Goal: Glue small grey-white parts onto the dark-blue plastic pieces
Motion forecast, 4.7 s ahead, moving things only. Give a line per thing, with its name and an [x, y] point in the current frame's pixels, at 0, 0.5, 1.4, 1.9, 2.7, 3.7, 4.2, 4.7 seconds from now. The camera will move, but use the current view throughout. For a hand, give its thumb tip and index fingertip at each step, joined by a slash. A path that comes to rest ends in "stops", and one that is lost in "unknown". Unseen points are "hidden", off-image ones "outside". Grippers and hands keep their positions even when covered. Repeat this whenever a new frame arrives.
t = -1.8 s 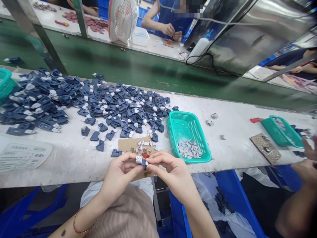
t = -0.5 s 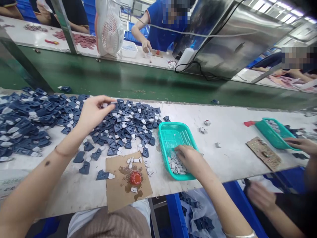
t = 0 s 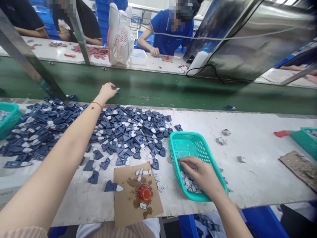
dark-blue plastic piece with white tip: [117, 90] [61, 97] [61, 97] [61, 97] [61, 97] [61, 97] hidden hidden
dark-blue plastic piece with white tip: [113, 187] [112, 188] [117, 193] [126, 201] [131, 204] [124, 179] [116, 105] hidden
small grey-white part: hidden hidden [146, 197] [140, 199] [125, 223] hidden hidden hidden
left hand: [117, 91]/[117, 86] [111, 194]/[119, 186] [111, 205]/[110, 193] [120, 218]/[118, 209] [126, 227]/[121, 220] [126, 191]/[133, 188] [123, 106]/[123, 102] unknown
right hand: [183, 162]/[178, 162] [183, 165]/[179, 166] [151, 199]/[147, 199] [142, 201]/[140, 203] [129, 225]/[124, 224] [183, 175]/[178, 170] [186, 176]/[181, 174] [189, 174]/[186, 176]

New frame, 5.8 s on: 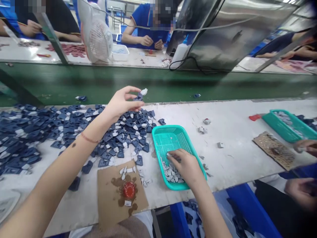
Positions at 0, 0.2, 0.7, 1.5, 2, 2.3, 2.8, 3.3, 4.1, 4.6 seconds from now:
dark-blue plastic piece with white tip: [141, 95] [111, 130] [94, 195] [103, 203] [103, 207] [100, 208] [93, 217] [103, 204] [114, 98] [106, 96]
dark-blue plastic piece with white tip: [197, 96] [197, 96] [197, 96] [197, 96] [197, 96] [197, 96] [197, 96] [197, 96] [197, 96] [157, 83]
small grey-white part: hidden hidden [125, 192] [122, 192] [106, 210] [104, 211] hidden hidden hidden hidden
left hand: [144, 104]/[142, 94] [113, 134]/[113, 124] [94, 198]/[96, 190] [103, 207]/[102, 201] [106, 213]/[103, 206] [103, 214]/[100, 208] [99, 222]/[95, 215] [105, 208]/[110, 203] [117, 94]/[116, 93] [154, 92]/[152, 90]
right hand: [169, 155]/[168, 154] [168, 154]/[167, 154] [129, 191]/[127, 193] [124, 192]/[123, 197] [106, 213]/[108, 210] [105, 213]/[103, 214] [94, 211]/[93, 201] [124, 192]/[116, 183] [168, 162]/[165, 163] [171, 154]/[172, 157]

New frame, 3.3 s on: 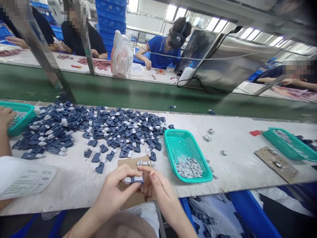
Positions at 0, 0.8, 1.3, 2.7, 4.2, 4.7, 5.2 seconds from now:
dark-blue plastic piece with white tip: [134, 179] [133, 104] [127, 102] [127, 102] [127, 102] hidden hidden
dark-blue plastic piece with white tip: [173, 107] [173, 107] [169, 100] [127, 176] [140, 180] [137, 184] [148, 183]
small grey-white part: hidden hidden [180, 154] [145, 177] [144, 181] [147, 188] hidden
left hand: [137, 180]/[141, 176] [137, 101]/[135, 100] [166, 102]/[164, 100] [126, 177]/[126, 173] [141, 183]/[137, 177] [140, 188]/[137, 181] unknown
right hand: [152, 170]/[141, 167] [179, 161]/[175, 163] [182, 154]/[182, 157] [148, 177]/[144, 179] [144, 181]/[143, 180] [146, 190]/[144, 187] [163, 189]/[157, 181]

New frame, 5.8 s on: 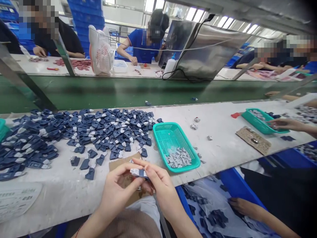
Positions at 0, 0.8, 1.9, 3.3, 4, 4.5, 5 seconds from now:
dark-blue plastic piece with white tip: [139, 173] [108, 106] [87, 104] stops
dark-blue plastic piece with white tip: [148, 103] [148, 103] [128, 91] [116, 184] [120, 183] [122, 184] [126, 184]
small grey-white part: hidden hidden hidden [136, 175] [134, 174] [136, 176] [129, 185]
left hand: [142, 176]/[143, 172] [116, 103]/[114, 103] [135, 93]/[132, 92] [117, 186]/[117, 181] [120, 186]/[120, 182] [123, 187]/[123, 182] [128, 189]/[126, 182]
right hand: [144, 165]/[131, 160] [168, 151]/[164, 151] [174, 144]/[167, 145] [138, 175]/[135, 176] [137, 174]/[136, 180] [136, 176]/[136, 176] [130, 187]/[130, 183]

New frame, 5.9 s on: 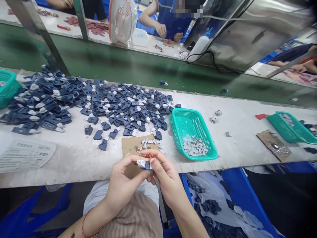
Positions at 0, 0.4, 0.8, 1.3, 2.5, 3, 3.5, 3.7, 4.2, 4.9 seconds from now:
dark-blue plastic piece with white tip: [145, 165] [146, 164] [142, 144] [120, 77] [97, 72] stops
dark-blue plastic piece with white tip: [163, 83] [163, 83] [163, 83] [163, 83] [148, 62] [141, 115] [134, 155] [132, 157] [138, 160] [142, 160]
small grey-white part: hidden hidden hidden hidden hidden [185, 134] [155, 153] stops
left hand: [152, 168]/[149, 165] [153, 166]/[154, 161] [157, 143]/[159, 139] [133, 75]/[131, 75] [145, 65]/[143, 65] [143, 115]/[141, 112] [135, 156]/[133, 152] [135, 159]/[132, 155] [140, 162]/[138, 157] [144, 163]/[142, 158]
right hand: [150, 157]/[141, 153] [154, 153]/[144, 151] [187, 139]/[178, 137] [193, 141]/[185, 140] [190, 134]/[185, 134] [187, 133]/[184, 135] [158, 154]/[154, 155] stops

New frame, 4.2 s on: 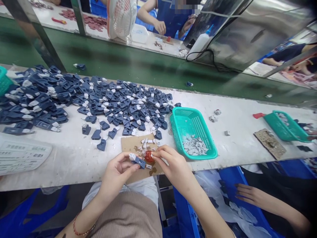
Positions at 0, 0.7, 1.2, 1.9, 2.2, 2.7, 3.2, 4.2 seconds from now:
dark-blue plastic piece with white tip: [138, 161] [142, 161] [146, 161] [148, 167] [143, 166] [139, 157] [117, 88] [99, 75]
dark-blue plastic piece with white tip: [190, 84] [190, 84] [190, 84] [190, 84] [190, 84] [190, 84] [190, 84] [165, 68]
small grey-white part: [152, 155] [154, 156] [154, 164] hidden hidden hidden hidden hidden
left hand: [140, 163]/[138, 157] [145, 164]/[143, 158] [149, 167]/[145, 159] [153, 172]/[148, 168] [154, 172]/[150, 167] [152, 160]/[154, 154] [132, 82]/[129, 80] [153, 79]/[152, 77]
right hand: [156, 155]/[153, 159] [156, 155]/[154, 158] [154, 164]/[152, 162] [157, 158]/[147, 157] [150, 160]/[141, 159] [177, 150]/[162, 146] [197, 143]/[187, 144] [192, 132]/[188, 133]

